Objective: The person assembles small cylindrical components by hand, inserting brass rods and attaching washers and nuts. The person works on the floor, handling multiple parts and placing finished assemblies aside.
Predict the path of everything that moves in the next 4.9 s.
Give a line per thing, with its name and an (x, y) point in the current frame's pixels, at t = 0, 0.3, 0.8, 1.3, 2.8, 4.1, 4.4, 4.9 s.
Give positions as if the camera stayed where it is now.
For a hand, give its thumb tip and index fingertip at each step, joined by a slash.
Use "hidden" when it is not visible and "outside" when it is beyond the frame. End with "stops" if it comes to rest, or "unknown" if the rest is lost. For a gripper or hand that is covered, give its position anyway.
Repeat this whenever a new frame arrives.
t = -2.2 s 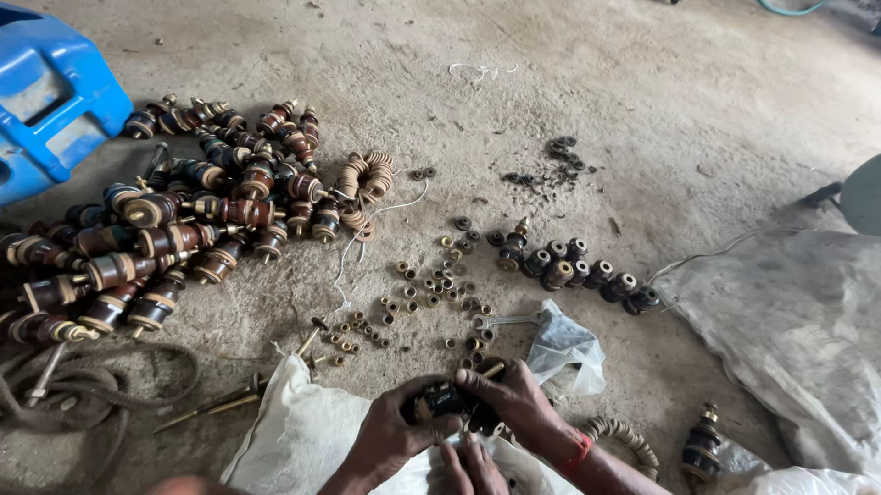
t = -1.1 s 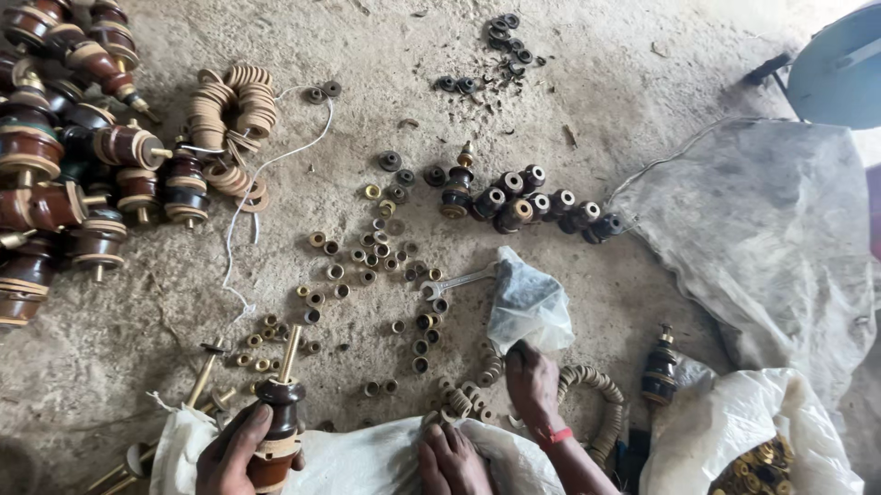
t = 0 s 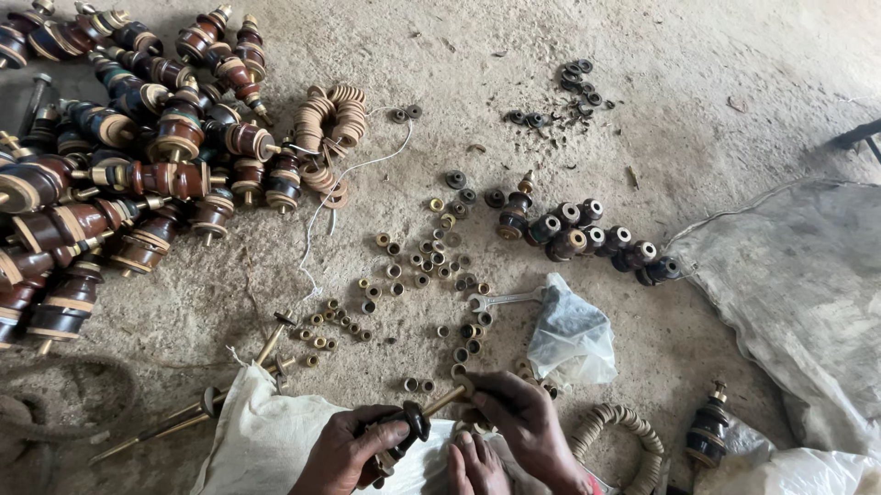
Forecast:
brown porcelain bushing assembly with brass rod: (392, 437) (396, 471) (421, 468) (380, 412) (398, 437) (415, 437) stops
small tan washer: (465, 389) (473, 448) (464, 454) (400, 379) hidden hidden hidden hidden
flat brass washer: hidden hidden hidden (488, 262) (429, 399) (446, 409) stops
clear plastic bag of black seals: (570, 334) (570, 334) (570, 334) (570, 334) (563, 321) (600, 335) (585, 325) (586, 331)
left hand: (401, 426)/(408, 421) (395, 473)/(405, 470) (429, 476)/(425, 457) (382, 392)/(383, 393) (394, 426)/(411, 409) (405, 429)/(418, 417) stops
right hand: (480, 404)/(469, 381) (489, 462)/(480, 438) (473, 473)/(462, 452) (486, 265)/(483, 252) (580, 341)/(579, 335) (579, 372)/(595, 353) (558, 353)/(566, 338) (576, 363)/(563, 356)

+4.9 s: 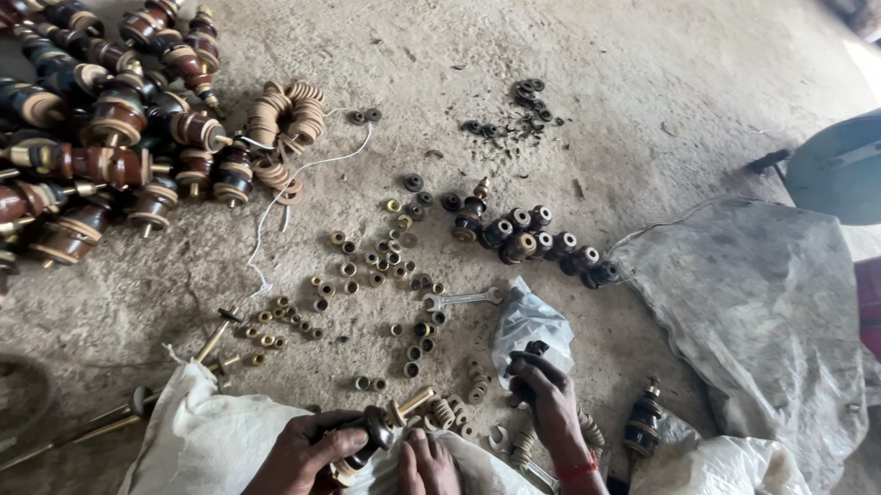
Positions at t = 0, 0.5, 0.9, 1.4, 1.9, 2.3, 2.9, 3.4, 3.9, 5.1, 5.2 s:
brown porcelain bushing assembly with brass rod: (358, 443) (348, 449) (336, 456) (327, 406) (299, 382) (313, 380) (265, 370) (291, 387) (310, 401) (320, 406) (322, 405)
flat brass washer: (395, 414) (394, 421) (381, 441) (357, 379) (310, 335) (325, 348) (278, 328) (313, 355) (339, 383) hidden hidden
black rubber seal: (519, 363) (435, 399) (427, 430) (363, 371) (313, 327) (329, 338) hidden hidden hidden hidden hidden
brass cup ring: hidden hidden hidden hidden (371, 285) (360, 293) (283, 316) (320, 347) (349, 377) (355, 386) (357, 385)
small brass nut: hidden hidden hidden hidden hidden hidden (319, 322) (365, 326) (386, 361) (385, 371) (386, 372)
left hand: (355, 437)/(367, 424) (356, 443)/(370, 438) (345, 472)/(361, 446) (333, 407)/(335, 413) (281, 371)/(301, 366) (299, 374)/(314, 387) (243, 356)/(266, 353) (291, 368)/(297, 375) (320, 394)/(320, 397) (330, 403)/(326, 404) (329, 403)/(325, 405)
right hand: (523, 362)/(511, 356) (435, 417)/(432, 391) (428, 450)/(422, 419) (379, 304)/(370, 301) (375, 299)/(365, 284) (368, 294)/(361, 293) (318, 327)/(317, 317) (374, 339)/(367, 322) (395, 370)/(382, 349) (407, 343)/(399, 336) (402, 352)/(395, 331)

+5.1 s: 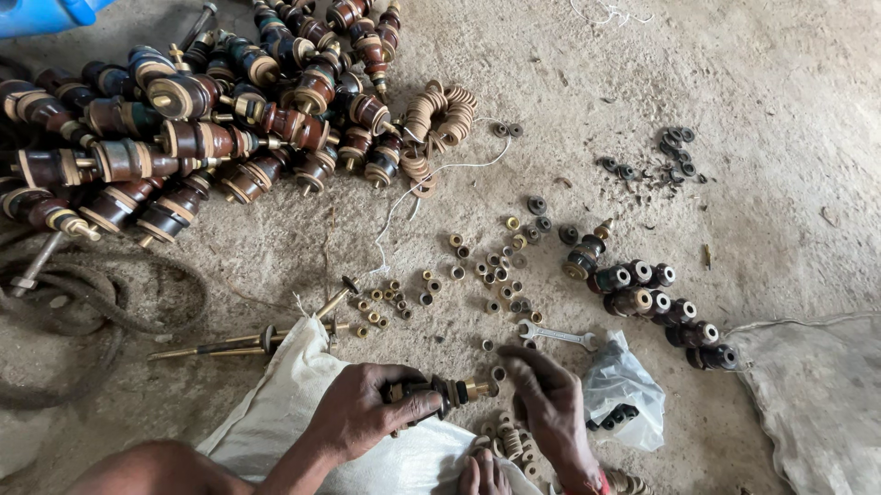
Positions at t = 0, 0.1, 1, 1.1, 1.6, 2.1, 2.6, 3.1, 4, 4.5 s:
brown porcelain bushing assembly with brass rod: (424, 399) (426, 399) (372, 332) (310, 258) (298, 187) stops
brass cup ring: (460, 392) (462, 392) (401, 302) (326, 231) hidden hidden hidden hidden hidden hidden
small brass nut: (491, 388) (492, 389) (415, 284) (335, 214) hidden hidden hidden hidden hidden hidden
white string with knotted end: (403, 197) (403, 197) (403, 197) (403, 197) (403, 197) (403, 197) (444, 162) (581, 215) (695, 267) (693, 291)
left hand: (438, 400)/(425, 398) (437, 400)/(425, 398) (388, 336)/(383, 339) (331, 273)/(320, 278) (274, 220)/(271, 218) (314, 305)/(308, 286) (398, 194)/(389, 197) (501, 299)/(493, 304) (403, 159)/(406, 145) (410, 208)/(396, 215)
right hand: (520, 368)/(507, 356) (515, 376)/(505, 350) (519, 366)/(507, 366) (513, 374)/(505, 371) (517, 392)/(508, 387) (520, 406)/(509, 401) (521, 409)/(519, 408) (541, 304)/(519, 294) (641, 300)/(615, 302) (642, 324)/(617, 325)

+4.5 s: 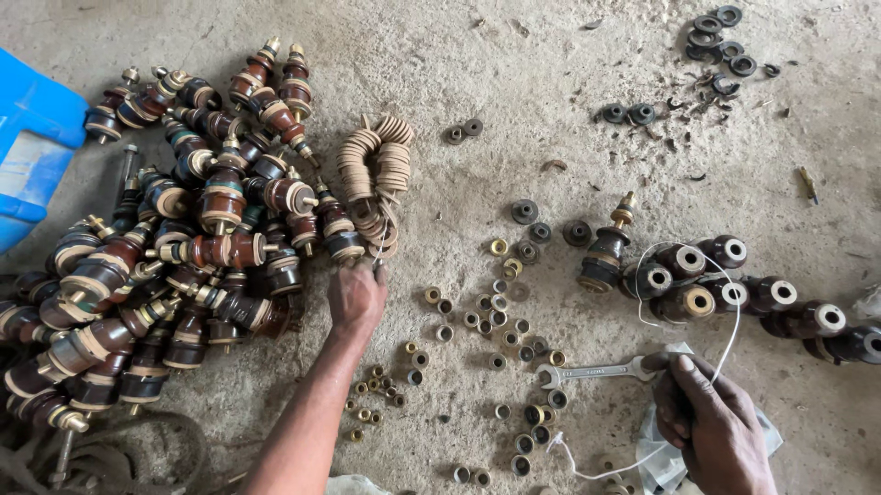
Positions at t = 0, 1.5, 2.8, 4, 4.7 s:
white string with knotted end: (735, 323) (455, 178) (446, 100) stops
bundle of tan cork washers: (374, 168) (396, 252) (402, 255) (402, 261) (385, 277)
white binding string: (384, 234) (370, 348) (342, 320) (401, 199) (410, 157)
left hand: (382, 266)/(372, 277) (370, 365)/(361, 341) (375, 338)/(368, 322) (407, 332)/(390, 321) (410, 333)/(406, 323)
right hand: (683, 363)/(649, 366) (450, 236)/(475, 226) (417, 223)/(405, 196) (393, 177)/(404, 171) (367, 102)/(386, 94)

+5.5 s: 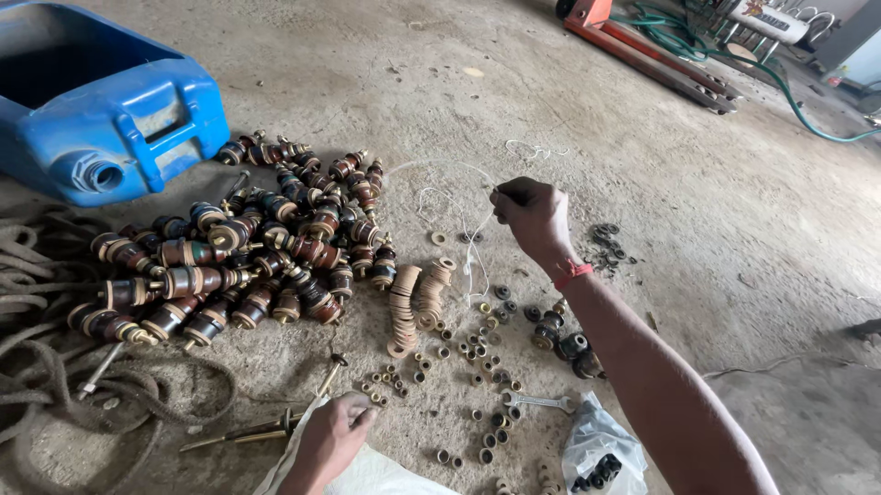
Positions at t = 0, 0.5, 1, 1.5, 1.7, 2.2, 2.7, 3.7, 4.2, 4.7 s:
white binding string: (461, 168) (421, 212) (520, 103) (520, 103) (520, 103) hidden hidden hidden hidden hidden
tan cork washer: hidden hidden (444, 244) (444, 244) (444, 244) (465, 235) (536, 241) (498, 341) (467, 423) (467, 423)
tan cork washer: hidden hidden (537, 241) (537, 241) (537, 241) (537, 241) (549, 249) (500, 339) (457, 418) (457, 418)
left hand: (376, 412)/(370, 397) (373, 388)/(367, 383) (363, 396)/(356, 393) (357, 370)/(354, 373) (366, 358)/(359, 362) (353, 391)/(356, 371) (333, 383)/(337, 371) (435, 432)/(459, 419) (323, 402)/(335, 402) (314, 453)/(312, 419)
right hand: (497, 195)/(498, 195) (486, 265)/(481, 272) (644, 277)/(643, 279) (564, 383)/(559, 372) (489, 290)/(489, 291) (460, 245)/(461, 243) (528, 246)/(543, 240) (442, 460)/(433, 414) (560, 359)/(561, 354) (493, 438)/(487, 430)

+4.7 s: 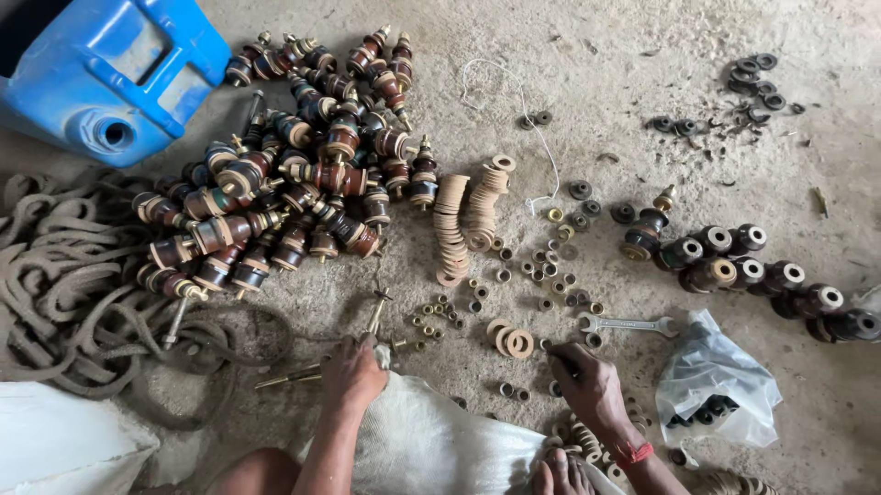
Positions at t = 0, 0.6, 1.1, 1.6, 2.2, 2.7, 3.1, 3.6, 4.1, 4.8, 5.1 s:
tan cork washer: (519, 342) (519, 342) (519, 342) (519, 342) (538, 343) (497, 359) (448, 408) (446, 419) (443, 417) (438, 414) hidden
brass rod with flange: (289, 377) (340, 364) (351, 320) (450, 449) (463, 360) (472, 376) (492, 384) (507, 396) (501, 397) (473, 385) (468, 411)
brown porcelain insulator with tan washer: (709, 275) (709, 275) (709, 275) (709, 275) (709, 275) (709, 275) (709, 275) (709, 275) (744, 275) (558, 345) (565, 389)
left hand: (375, 369)/(370, 338) (320, 370)/(333, 335) (323, 337)/(325, 319) (430, 389)/(438, 407) (442, 366)/(456, 380) (441, 359)/(463, 392) (449, 367)/(468, 377) (456, 390)/(465, 392) (459, 395)/(458, 415) (451, 370)/(470, 382) (432, 369)/(479, 364)
right hand: (558, 359)/(552, 349) (537, 373)/(535, 358) (521, 389)/(517, 377) (506, 416)/(505, 420) (539, 354)/(544, 324) (506, 373)/(492, 347) (478, 406)/(465, 386) (499, 419)/(492, 402) (701, 281)/(764, 265) (549, 362)/(563, 308) (556, 421)/(547, 346)

